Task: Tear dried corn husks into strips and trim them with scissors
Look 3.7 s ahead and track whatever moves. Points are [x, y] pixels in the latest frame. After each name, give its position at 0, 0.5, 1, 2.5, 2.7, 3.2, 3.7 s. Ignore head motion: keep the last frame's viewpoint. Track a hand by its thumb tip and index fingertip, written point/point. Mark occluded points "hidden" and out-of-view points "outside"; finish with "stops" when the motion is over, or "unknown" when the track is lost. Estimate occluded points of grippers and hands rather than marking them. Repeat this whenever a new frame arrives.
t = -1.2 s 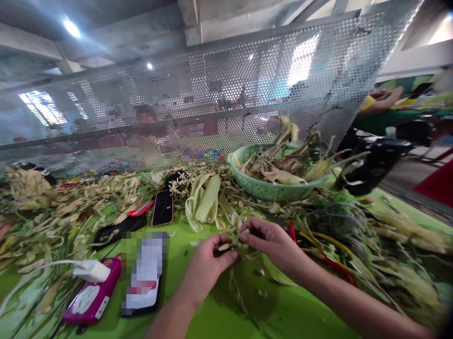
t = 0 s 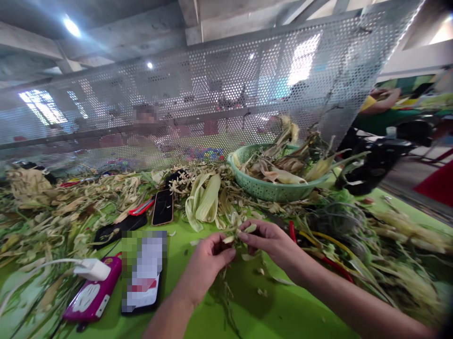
braided corn husk strip: [234, 240] [237, 239] [243, 243] [229, 246] [229, 249] [225, 255] [215, 257]
red and yellow handled scissors: [316, 250] [316, 250] [316, 250] [316, 250] [316, 250] [316, 250] [313, 262]
left hand: [239, 250]/[237, 241] [235, 245]/[236, 243] [239, 265]/[241, 264] [232, 246]/[233, 238] [234, 247]/[236, 242] [224, 243]/[225, 240] [216, 239]/[219, 234]
right hand: [240, 234]/[240, 234] [244, 223]/[248, 229] [242, 230]/[247, 232] [235, 242]/[235, 237] [233, 243]/[235, 234] [232, 250]/[237, 247] [336, 260]/[327, 255]

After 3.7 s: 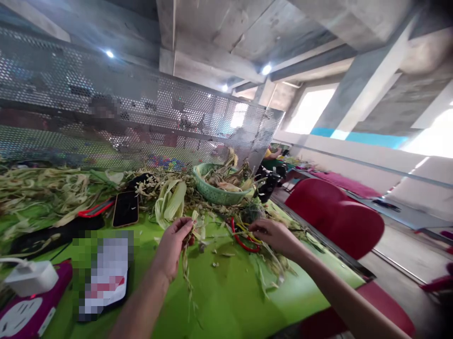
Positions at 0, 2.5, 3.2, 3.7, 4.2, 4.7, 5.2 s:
braided corn husk strip: [191, 237] [199, 234] [193, 231] [194, 232] [194, 233] [198, 231] [199, 228]
red and yellow handled scissors: [244, 235] hidden [229, 238] [223, 237] [221, 234] [220, 218] [213, 219]

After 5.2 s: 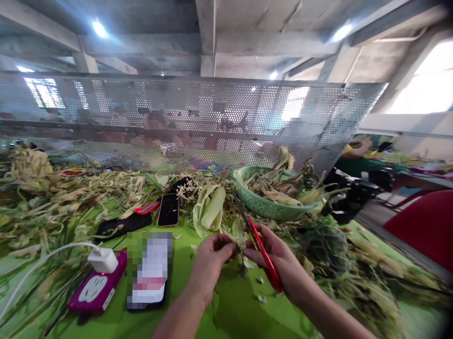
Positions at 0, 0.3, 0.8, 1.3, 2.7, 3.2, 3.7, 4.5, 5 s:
braided corn husk strip: [238, 250] [239, 253] [239, 250] [239, 249] [237, 256] [236, 252] [226, 240] [231, 243] [233, 248]
red and yellow handled scissors: [258, 243] [256, 249] [256, 234] [264, 230] [291, 271] [291, 266] [281, 248] [246, 242] [253, 238]
left hand: [238, 244]/[234, 242] [241, 245]/[237, 247] [245, 250]/[240, 249] [243, 250]/[235, 242] [238, 251]/[236, 248] [236, 250]/[233, 245] [226, 236]/[218, 230] [231, 242]/[220, 244] [232, 251]/[229, 236]
right hand: [244, 248]/[245, 230] [242, 253]/[244, 233] [242, 239]/[245, 221] [251, 237]/[253, 222] [301, 301]/[284, 277] [297, 293]/[284, 275] [275, 260]/[267, 248] [231, 247]/[240, 230] [241, 241]/[244, 227]

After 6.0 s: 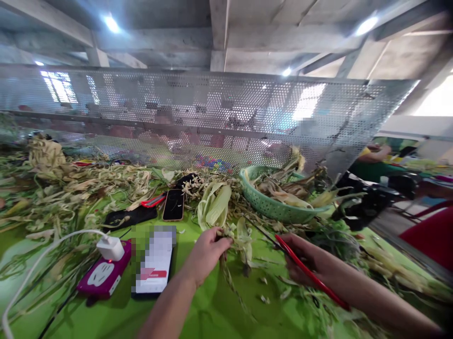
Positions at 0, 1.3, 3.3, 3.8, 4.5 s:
braided corn husk strip: [231, 247] [230, 256] [233, 252] [244, 250] [257, 272]
red and yellow handled scissors: [289, 252] hidden [309, 261] [320, 272] [320, 272]
left hand: [234, 239]/[233, 241] [236, 257]/[237, 255] [234, 243]/[236, 238] [248, 250]/[241, 244] [263, 272]/[252, 265]

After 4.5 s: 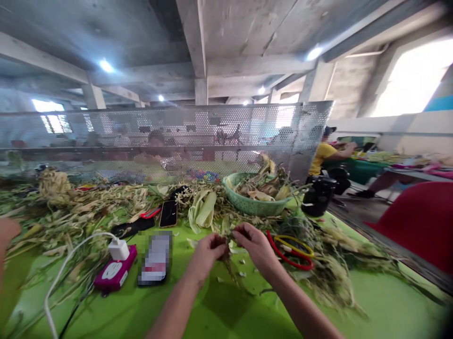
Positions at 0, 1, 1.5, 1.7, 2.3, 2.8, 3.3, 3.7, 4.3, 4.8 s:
braided corn husk strip: [229, 248] [218, 252] [217, 253] [215, 253] [214, 253] [215, 251] [214, 247] [214, 250] [216, 250] [211, 251]
left hand: [232, 245]/[227, 245] [218, 245]/[212, 242] [222, 248]/[217, 245] [220, 246]/[216, 243] [216, 243]/[213, 241] [218, 245]/[216, 241] [217, 246]/[215, 246] [218, 245]/[214, 243] [221, 251]/[218, 246] [217, 248]/[215, 244]
right hand: [234, 233]/[235, 236] [225, 252]/[228, 254] [226, 251]/[226, 250] [228, 252]/[227, 249] [224, 253]/[227, 258] [222, 260]/[230, 263] [225, 254]/[233, 255] [221, 262]/[225, 262] [225, 255]/[230, 255] [224, 256]/[228, 256]

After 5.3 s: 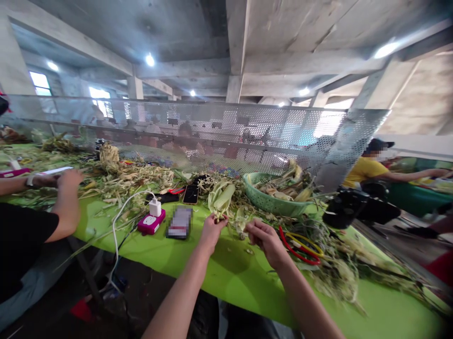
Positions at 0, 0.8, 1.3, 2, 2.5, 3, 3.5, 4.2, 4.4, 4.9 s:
braided corn husk strip: [224, 220] [235, 228] [234, 229] [231, 229] [234, 229] [225, 223] [220, 221] [222, 218] [224, 220] [208, 212]
left hand: [230, 220]/[227, 218] [239, 228]/[238, 226] [237, 225]/[236, 227] [236, 226]/[231, 230] [239, 228]/[237, 222] [231, 221]/[228, 217] [224, 215]/[220, 212] [226, 216]/[222, 215] [229, 218]/[225, 218] [211, 208]/[207, 213]
right hand: [247, 224]/[247, 232] [240, 232]/[243, 233] [236, 234]/[239, 238] [236, 234]/[238, 238] [238, 232]/[238, 235] [243, 227]/[243, 223] [231, 244]/[230, 248] [235, 230]/[233, 224] [233, 234]/[233, 229] [254, 224]/[251, 224]

